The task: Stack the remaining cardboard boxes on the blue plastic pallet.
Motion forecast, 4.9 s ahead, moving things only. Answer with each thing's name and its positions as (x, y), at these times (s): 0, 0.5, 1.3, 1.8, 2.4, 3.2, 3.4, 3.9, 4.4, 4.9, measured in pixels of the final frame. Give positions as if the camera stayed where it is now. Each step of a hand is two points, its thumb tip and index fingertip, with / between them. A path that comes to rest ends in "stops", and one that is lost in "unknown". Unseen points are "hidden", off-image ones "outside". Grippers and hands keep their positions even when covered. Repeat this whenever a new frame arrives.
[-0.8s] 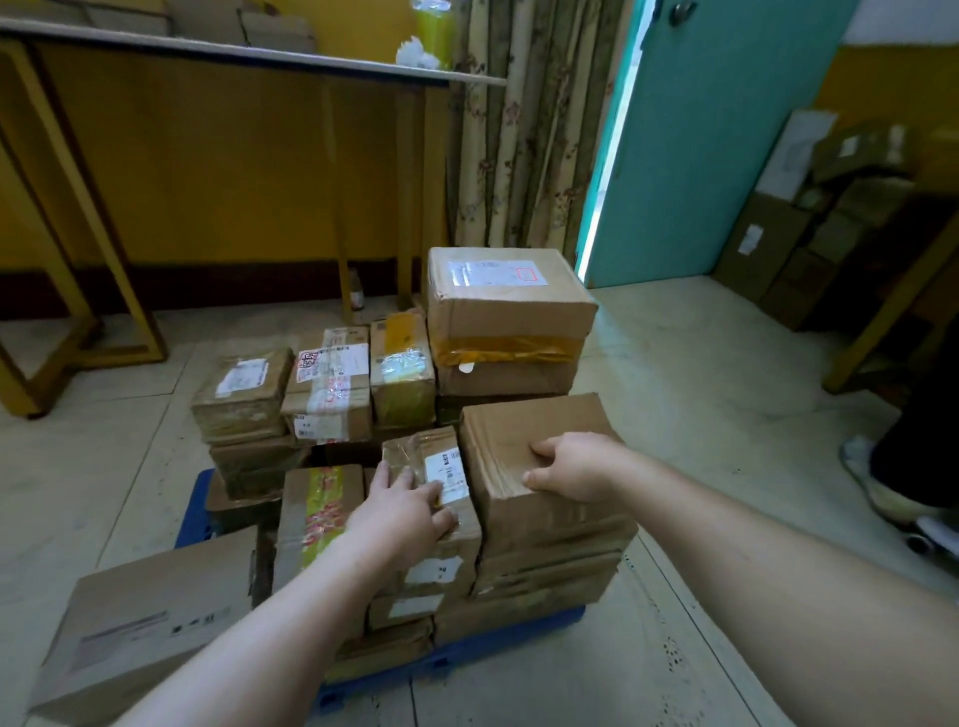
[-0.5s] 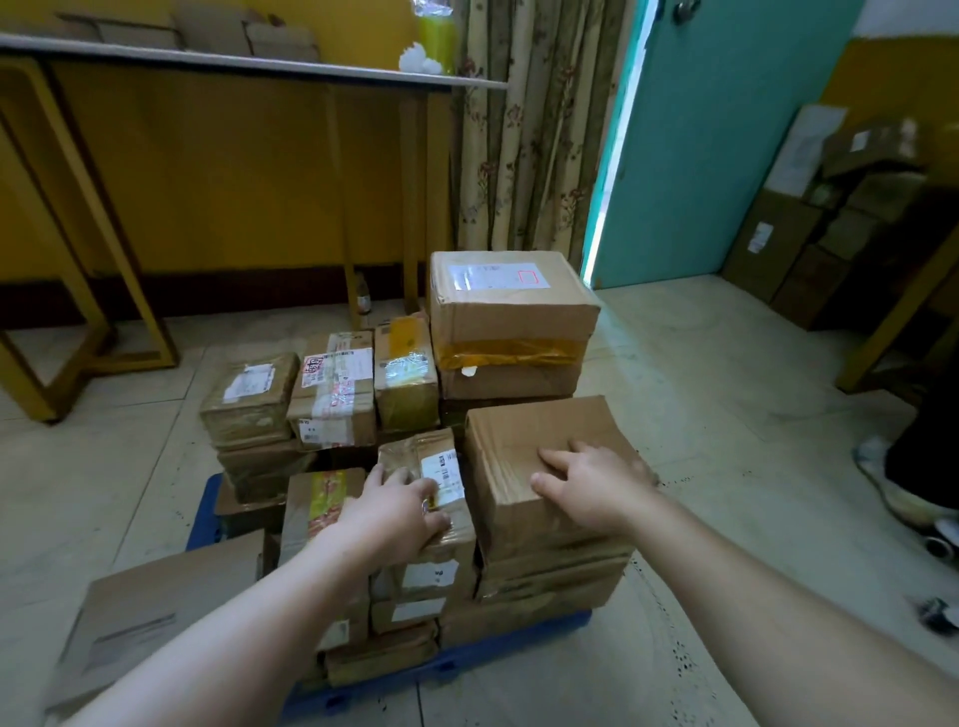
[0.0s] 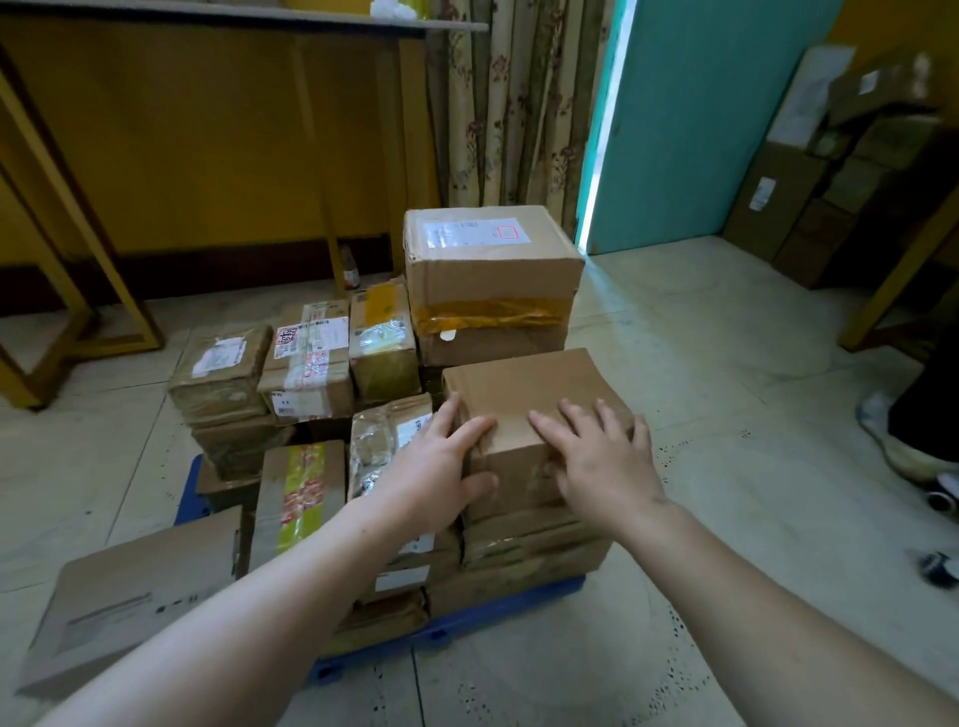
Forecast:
flat cardboard box with black printed text: (135, 600) (135, 600) (135, 600) (158, 598) (166, 592) (139, 506) stops
left hand: (500, 476)/(492, 407) (406, 535)/(396, 449) (331, 576)/(295, 496) (138, 611)/(56, 605) (140, 612)/(70, 591) (209, 382)/(168, 350) (220, 401)/(196, 334) (209, 386)/(206, 360) (289, 385)/(275, 340) (349, 307)/(335, 269)
right hand: (548, 449)/(529, 397) (481, 467)/(470, 400) (411, 513)/(370, 465) (321, 589)/(275, 532) (308, 617)/(275, 544) (300, 391)/(302, 336) (309, 387)/(302, 343) (299, 391)/(293, 371) (338, 347)/(353, 331) (376, 256)/(376, 248)

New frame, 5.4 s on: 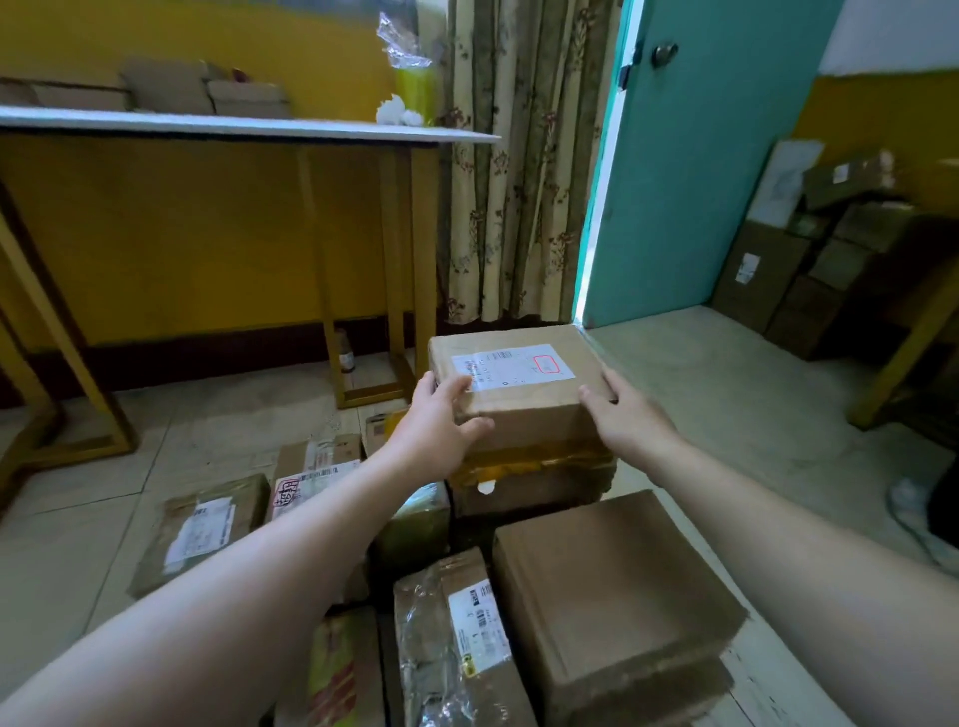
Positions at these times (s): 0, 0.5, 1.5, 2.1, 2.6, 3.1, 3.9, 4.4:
left hand: (491, 414)/(468, 368) (494, 398)/(476, 367) (550, 678)/(535, 566) outside/(90, 706) outside/(112, 711) outside/(119, 717) (244, 533)/(198, 511) (262, 532)/(222, 492)
right hand: (583, 381)/(602, 362) (572, 387)/(580, 354) (564, 614)/(576, 555) (559, 567)/(592, 514) (532, 565)/(565, 504) (515, 574)/(551, 507) (478, 446)/(506, 377) (437, 469)/(479, 392)

